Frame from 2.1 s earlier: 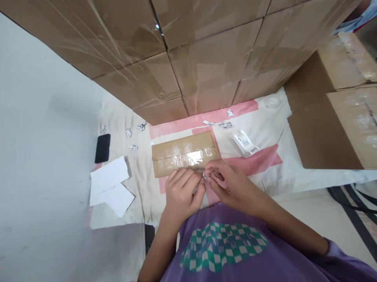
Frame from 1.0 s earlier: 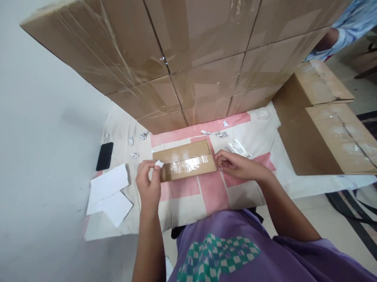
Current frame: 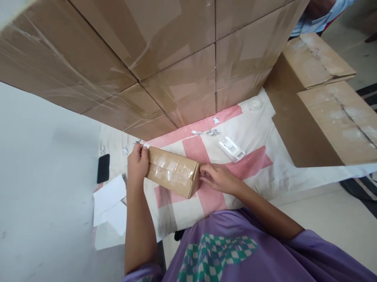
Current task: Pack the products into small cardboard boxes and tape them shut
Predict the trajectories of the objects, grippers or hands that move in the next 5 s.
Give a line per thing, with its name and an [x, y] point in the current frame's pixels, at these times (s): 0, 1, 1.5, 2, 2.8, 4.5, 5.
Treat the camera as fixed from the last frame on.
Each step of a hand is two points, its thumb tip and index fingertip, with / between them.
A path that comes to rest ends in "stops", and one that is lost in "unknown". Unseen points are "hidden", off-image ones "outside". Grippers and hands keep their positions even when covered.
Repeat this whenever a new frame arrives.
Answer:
left hand: [145, 148]/[146, 151] [146, 148]/[147, 150] [146, 148]/[148, 150] [180, 136]/[182, 141] [142, 131]/[145, 131] [156, 162]/[158, 167] [122, 135]/[124, 135]
right hand: [202, 178]/[201, 175] [199, 182]/[197, 183] [199, 173]/[201, 163] [214, 171]/[214, 173] [196, 193]/[208, 159] unknown

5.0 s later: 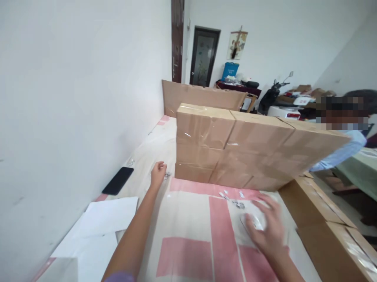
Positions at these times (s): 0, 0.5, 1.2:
left hand: [166, 164]/[164, 163] [175, 167]/[174, 164] [162, 166]/[150, 164]
right hand: [250, 214]/[253, 205] [156, 168]/[157, 161] [154, 153]/[157, 150]

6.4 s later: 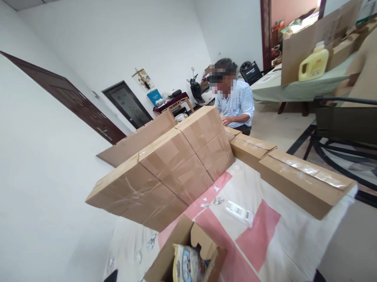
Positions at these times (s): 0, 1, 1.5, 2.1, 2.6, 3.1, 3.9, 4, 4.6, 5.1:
small cardboard box with flaps: [187, 257] [187, 257] [187, 257] outside outside [171, 276] outside [186, 276] [182, 274] [182, 265]
yellow and blue snack bag: [188, 265] [188, 265] [188, 265] [188, 265] [188, 265] [187, 270] [195, 277] [196, 269] [185, 259] [185, 259]

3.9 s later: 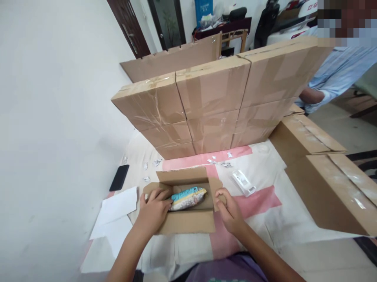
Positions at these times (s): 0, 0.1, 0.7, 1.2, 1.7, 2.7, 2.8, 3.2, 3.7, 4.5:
small cardboard box with flaps: [185, 201] [188, 198] [185, 195] [184, 188] [187, 191] stops
yellow and blue snack bag: [188, 198] [191, 195] [188, 186] stops
left hand: [167, 201]/[173, 204] [170, 200]/[176, 201] [145, 225]/[166, 196] [163, 199]/[154, 185] [169, 200]/[170, 190] [218, 212]/[221, 207] [252, 217]/[258, 210] [247, 194]/[243, 175] [248, 195]/[245, 175] [253, 195]/[240, 172]
right hand: [218, 198]/[216, 199] [219, 200]/[217, 194] [216, 204]/[206, 197] [206, 193]/[212, 167] [212, 185]/[203, 184] [251, 179]/[250, 185] [251, 178]/[250, 185] [251, 178]/[249, 185] [249, 182]/[253, 190] [252, 192]/[264, 203]

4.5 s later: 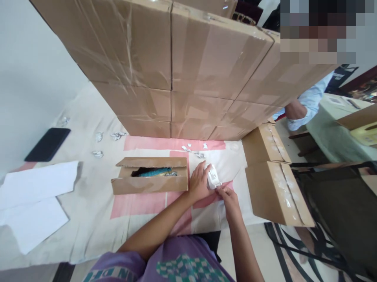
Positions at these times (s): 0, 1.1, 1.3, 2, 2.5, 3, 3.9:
white tape dispenser: [213, 177] [208, 181] [208, 178] [204, 177] stops
left hand: [216, 188]/[211, 166] [214, 191]/[209, 169] [211, 187]/[206, 169] [211, 198]/[215, 188] [191, 222]/[191, 224] [168, 221]/[165, 211] [167, 179]/[162, 189]
right hand: [217, 186]/[223, 196] [207, 196]/[208, 197] [214, 195]/[217, 201] [216, 201]/[218, 201] [195, 222]/[191, 221] [182, 211]/[178, 206] [180, 181]/[187, 156]

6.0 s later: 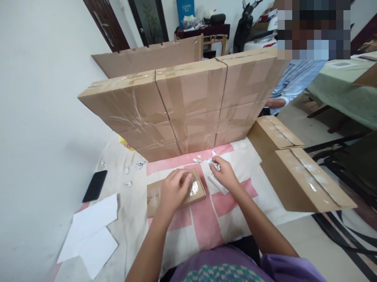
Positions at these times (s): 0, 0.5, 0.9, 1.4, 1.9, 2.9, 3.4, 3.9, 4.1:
crumpled printed label scrap: [213, 164] [207, 173] [203, 177] [199, 179] [216, 157] [222, 152] stops
torn white label piece: hidden hidden hidden hidden [188, 188] [183, 188] [184, 180] [189, 212] [173, 181]
left hand: [189, 174]/[190, 174] [202, 176]/[204, 180] [198, 182]/[198, 188] [193, 183]/[194, 190] [185, 191]/[184, 201] [180, 192]/[179, 198] [184, 187]/[183, 185] [184, 205]/[186, 213] [179, 192]/[173, 185]
right hand: [211, 163]/[210, 164] [211, 173]/[210, 177] [207, 174]/[205, 179] [204, 175]/[200, 181] [218, 159]/[215, 158] [217, 160]/[216, 159] [196, 185]/[197, 186] stops

